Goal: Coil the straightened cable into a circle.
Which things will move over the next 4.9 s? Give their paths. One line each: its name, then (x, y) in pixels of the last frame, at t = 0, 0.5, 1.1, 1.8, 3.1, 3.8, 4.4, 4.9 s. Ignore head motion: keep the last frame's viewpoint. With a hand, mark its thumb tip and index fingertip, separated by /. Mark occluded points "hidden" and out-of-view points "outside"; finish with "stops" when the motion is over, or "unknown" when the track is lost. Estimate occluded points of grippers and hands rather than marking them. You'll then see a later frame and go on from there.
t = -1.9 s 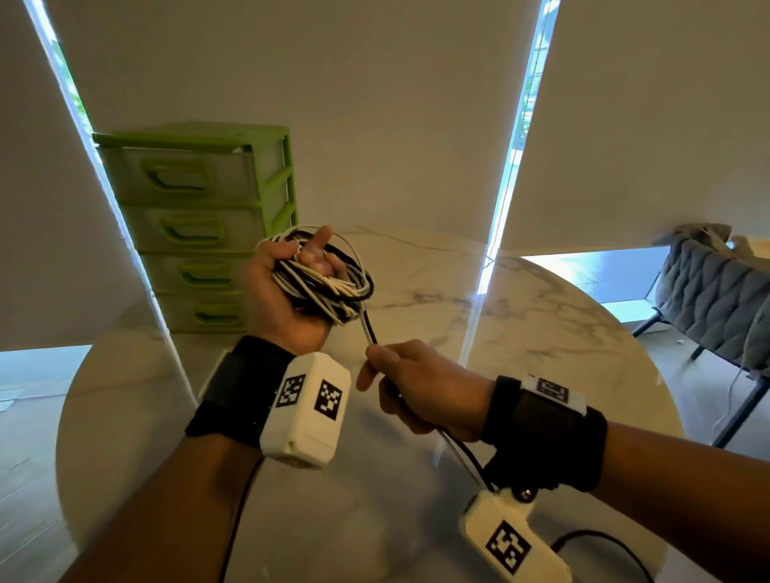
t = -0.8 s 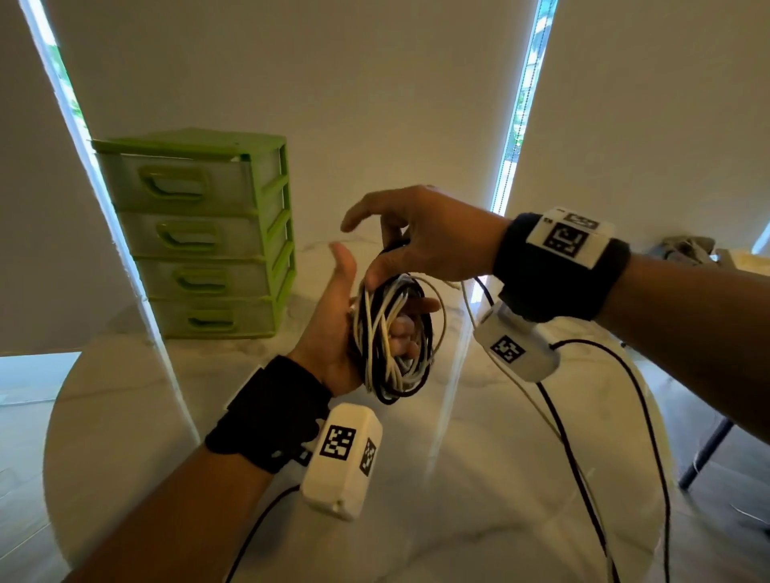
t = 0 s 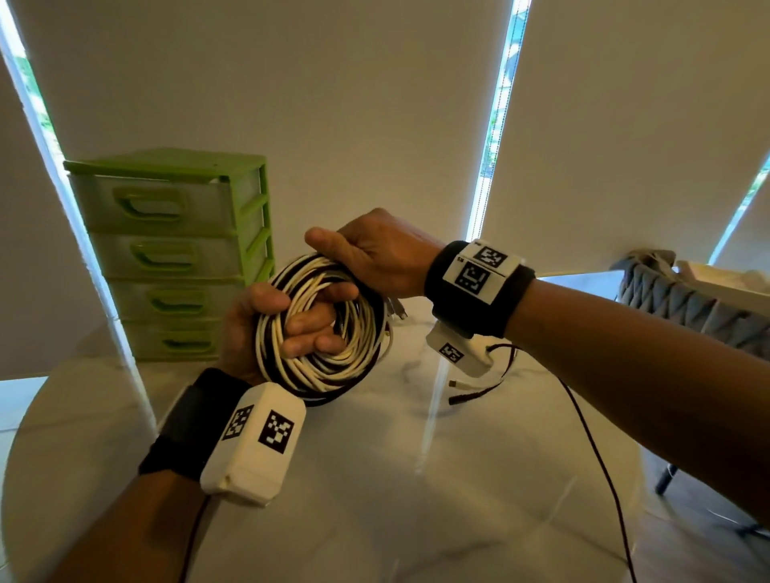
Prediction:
black and white cable bundle: (324, 328) (325, 329) (317, 326) (315, 322) (337, 341) (341, 351) (346, 336) (349, 333)
left hand: (327, 301)/(380, 298) (322, 301)/(377, 298) (309, 291)/(371, 290) (316, 299)/(373, 296) (343, 289)/(361, 316) (339, 321)/(357, 309) (335, 338)/(355, 321) (337, 341)/(354, 321)
right hand: (309, 229)/(353, 278) (321, 234)/(358, 288) (347, 244)/(312, 283) (351, 269)/(327, 289) (315, 295)/(322, 301) (302, 261)/(305, 295) (285, 261)/(305, 290) (316, 310)/(309, 282)

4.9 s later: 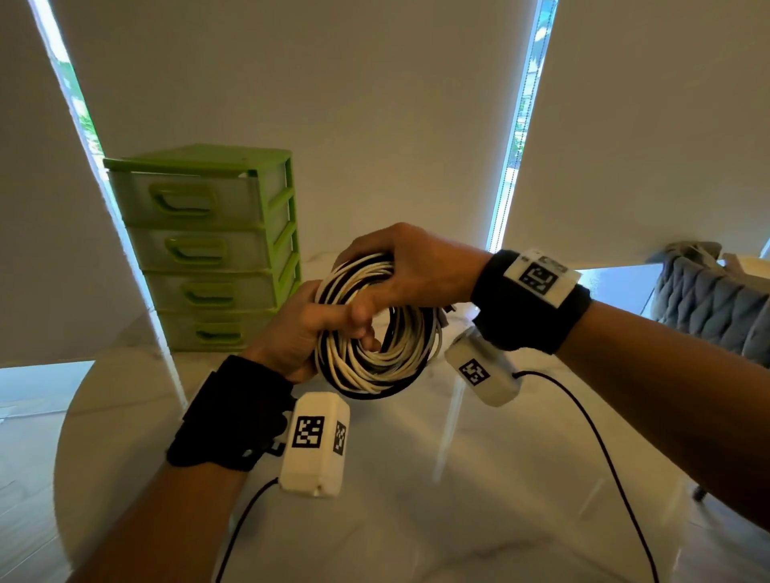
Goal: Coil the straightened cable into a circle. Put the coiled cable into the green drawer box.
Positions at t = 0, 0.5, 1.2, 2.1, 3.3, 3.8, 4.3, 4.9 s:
black and white cable bundle: (377, 327) (357, 335) (193, 194) (226, 213) (238, 225) (245, 230) (241, 271) (260, 329)
translucent drawer with green handle: (215, 332) (215, 332) (215, 332) (252, 325) (251, 364) (255, 388) (272, 385) (272, 385)
left hand: (365, 335)/(382, 316) (368, 344)/(362, 317) (179, 194)/(208, 157) (218, 210)/(214, 199) (227, 219)/(246, 167) (234, 223)/(242, 157) (248, 266)/(254, 245) (251, 316)/(250, 310)
right hand: (343, 304)/(336, 275) (350, 304)/(350, 301) (288, 196)/(274, 221) (268, 292)/(269, 299) (258, 366)/(262, 358) (258, 415)/(261, 402) (237, 266)/(228, 180) (251, 296)/(250, 273)

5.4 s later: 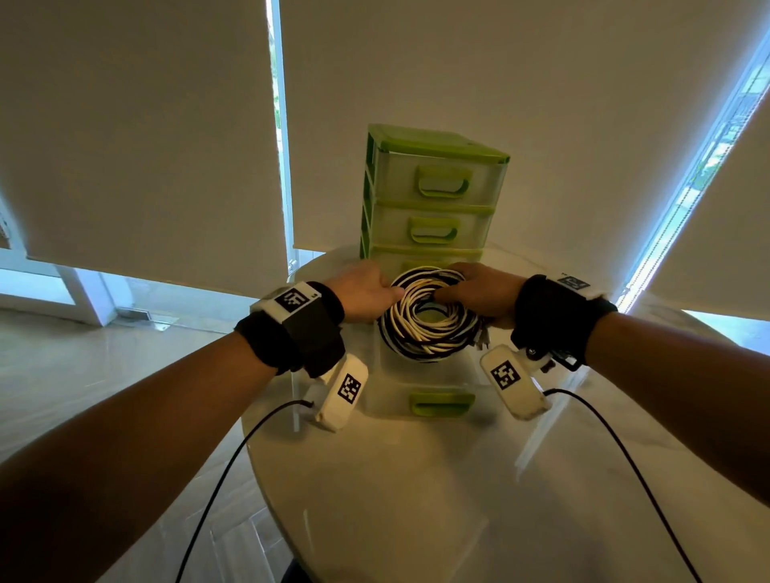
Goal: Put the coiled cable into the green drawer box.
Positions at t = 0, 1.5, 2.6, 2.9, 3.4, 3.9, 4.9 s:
black and white cable bundle: (430, 314) (444, 343) (423, 332) (409, 310) (406, 303) (406, 292) (406, 292)
translucent drawer with green handle: (431, 377) (431, 377) (431, 377) (431, 377) (431, 377) (416, 321) (425, 313)
left hand: (405, 287)/(385, 308) (452, 338)/(444, 315) (440, 199)/(450, 137) (438, 181)/(449, 137) (437, 176)/(449, 135) (437, 176)/(451, 136) (385, 290)/(386, 225)
right hand: (432, 297)/(426, 296) (464, 300)/(478, 315) (443, 357)/(414, 336) (431, 324)/(413, 311) (424, 315)/(410, 300) (404, 315)/(423, 317) (442, 324)/(468, 268)

